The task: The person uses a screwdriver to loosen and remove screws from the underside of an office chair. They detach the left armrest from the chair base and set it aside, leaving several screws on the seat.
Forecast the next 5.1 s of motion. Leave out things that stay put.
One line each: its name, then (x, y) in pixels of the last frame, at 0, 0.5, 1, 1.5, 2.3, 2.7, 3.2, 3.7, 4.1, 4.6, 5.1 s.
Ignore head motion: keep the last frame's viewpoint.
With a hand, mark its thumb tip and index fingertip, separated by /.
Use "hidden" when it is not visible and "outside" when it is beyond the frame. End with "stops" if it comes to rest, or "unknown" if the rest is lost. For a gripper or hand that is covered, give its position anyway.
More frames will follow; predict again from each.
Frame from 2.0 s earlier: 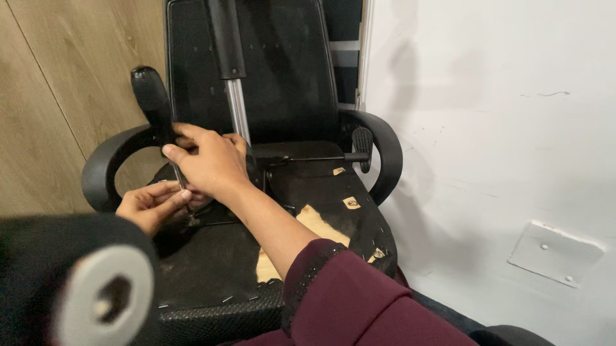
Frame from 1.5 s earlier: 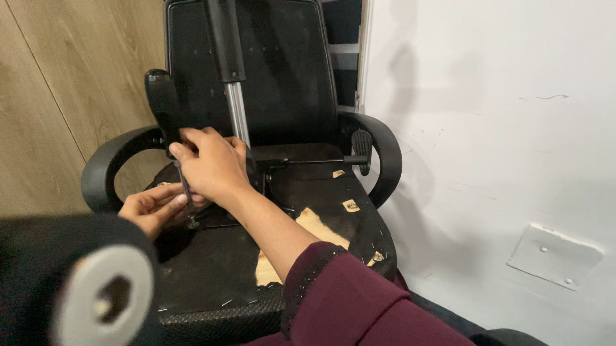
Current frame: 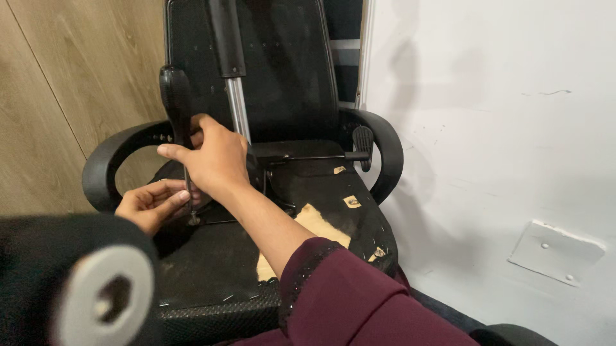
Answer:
black-handled screwdriver: (181, 131) (172, 130) (173, 129) (183, 131) (109, 147) (77, 169) (147, 138) (172, 110) (179, 124) stops
left hand: (183, 194)/(193, 187) (184, 195)/(188, 189) (183, 195)/(191, 187) (185, 195)/(196, 189) (183, 197)/(183, 189) (173, 193)/(178, 182) (190, 202)/(190, 192) (185, 189)/(196, 176) (189, 196)/(200, 188) stops
right hand: (162, 150)/(187, 130) (158, 150)/(182, 134) (159, 153)/(184, 131) (170, 150)/(190, 128) (155, 173)/(169, 148) (148, 189)/(163, 171) (152, 174)/(175, 166) (166, 134)/(184, 97) (166, 138)/(184, 126) (170, 134)/(191, 124) (167, 137)/(186, 125)

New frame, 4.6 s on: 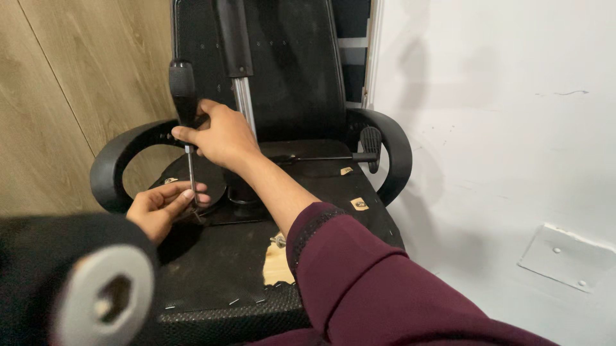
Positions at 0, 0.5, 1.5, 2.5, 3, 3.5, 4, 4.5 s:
black-handled screwdriver: (187, 123) (183, 124) (188, 131) (190, 131) (196, 129) (203, 129) stops
left hand: (189, 193)/(201, 187) (190, 193)/(202, 190) (195, 212)/(203, 193) (197, 208)/(204, 199) (196, 203)/(203, 195) stops
right hand: (173, 133)/(194, 123) (170, 137)/(189, 124) (177, 136)/(192, 127) (177, 143)/(196, 132) (184, 142)/(202, 126) (187, 138)/(215, 122) (193, 131)/(211, 106) (195, 122)/(221, 102)

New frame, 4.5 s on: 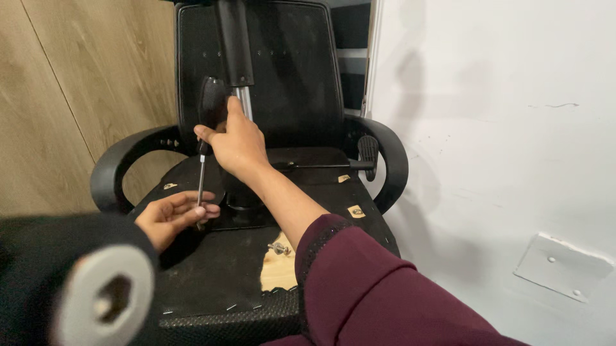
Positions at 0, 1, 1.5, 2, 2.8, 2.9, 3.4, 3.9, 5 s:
black-handled screwdriver: (207, 134) (205, 131) (202, 136) (199, 137) (195, 142) (198, 138) (201, 135) (196, 138) (194, 136)
left hand: (200, 210)/(211, 197) (193, 220)/(210, 198) (191, 201)/(206, 196) (192, 205)/(201, 200) (197, 205)/(208, 203) (193, 202)/(207, 200) (188, 198)/(203, 197) (193, 201)/(202, 204) (190, 203)/(206, 198)
right hand: (197, 129)/(223, 110) (199, 130)/(213, 103) (182, 147)/(208, 134) (187, 150)/(208, 136) (184, 152)/(207, 143) (191, 148)/(210, 137) (196, 143)/(209, 127) (185, 150)/(206, 141) (189, 148)/(195, 137)

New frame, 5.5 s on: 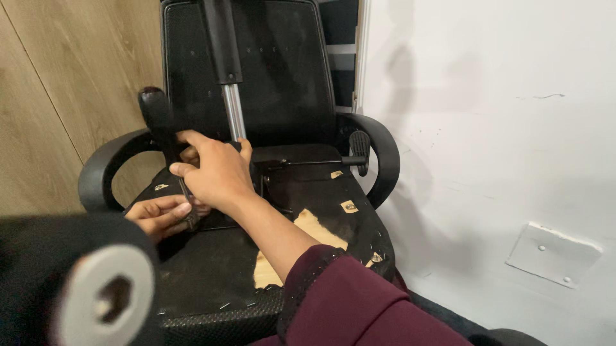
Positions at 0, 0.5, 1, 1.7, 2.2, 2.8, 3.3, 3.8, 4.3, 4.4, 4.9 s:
black-handled screwdriver: (169, 146) (177, 135) (171, 134) (169, 132) (177, 131) (173, 130) (182, 135) stops
left hand: (184, 203)/(198, 199) (177, 194)/(194, 191) (177, 198)/(193, 197) (180, 199)/(185, 197) (180, 200)/(195, 193) (180, 199)/(195, 193) (184, 201)/(192, 197) (187, 203)/(190, 201) stops
right hand: (174, 166)/(177, 139) (175, 152)/(186, 127) (161, 156)/(177, 140) (159, 153)/(182, 139) (167, 149)/(184, 134) (163, 151)/(182, 136) (167, 144)/(192, 128) (169, 153)/(190, 141) (163, 153)/(184, 150) (166, 153)/(191, 153) (167, 150)/(189, 145)

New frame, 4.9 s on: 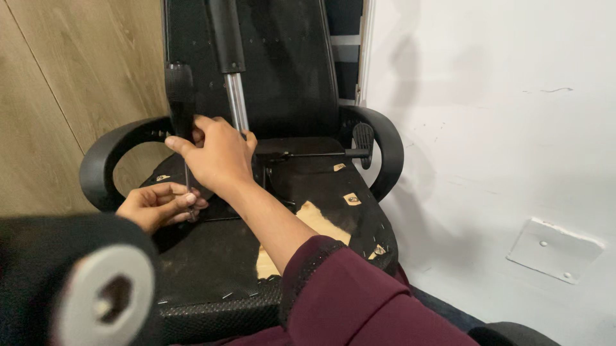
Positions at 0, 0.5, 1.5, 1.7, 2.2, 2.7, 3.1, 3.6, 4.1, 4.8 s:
left hand: (187, 198)/(195, 196) (189, 199)/(201, 190) (181, 192)/(197, 190) (175, 188)/(192, 186) (179, 188)/(197, 191) (182, 193)/(194, 193) (184, 194)/(200, 189) stops
right hand: (169, 142)/(191, 138) (171, 142)/(184, 129) (176, 144)/(185, 132) (176, 135)/(189, 128) (164, 142)/(188, 130) (169, 141)/(180, 121) (164, 133)/(189, 135) (176, 137)/(198, 114) (186, 138)/(192, 124) (182, 142)/(194, 123)

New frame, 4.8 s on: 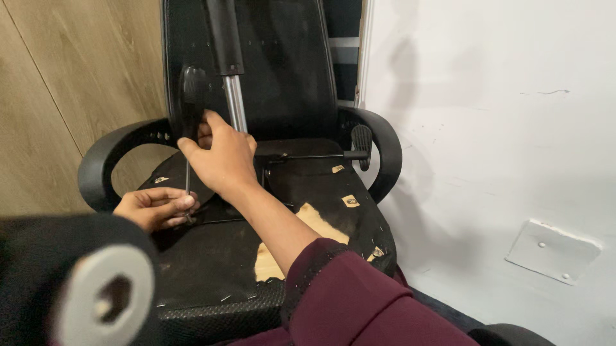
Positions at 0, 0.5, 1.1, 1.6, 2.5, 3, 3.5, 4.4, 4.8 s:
metal screw with washer: (191, 220) (193, 217) (193, 208) (192, 208) (192, 215) stops
left hand: (184, 199)/(189, 199) (185, 202)/(199, 193) (192, 214)/(204, 195) (192, 214)/(204, 196) (178, 199)/(202, 190) (183, 199)/(193, 197) (183, 201)/(197, 197) (173, 188)/(192, 189) (179, 195)/(198, 193)
right hand: (181, 143)/(193, 124) (188, 138)/(200, 111) (192, 135)/(203, 110) (192, 136)/(205, 112) (192, 138)/(205, 112) (167, 146)/(186, 134) (188, 137)/(195, 118) (188, 141)/(205, 106) (191, 140)/(208, 103)

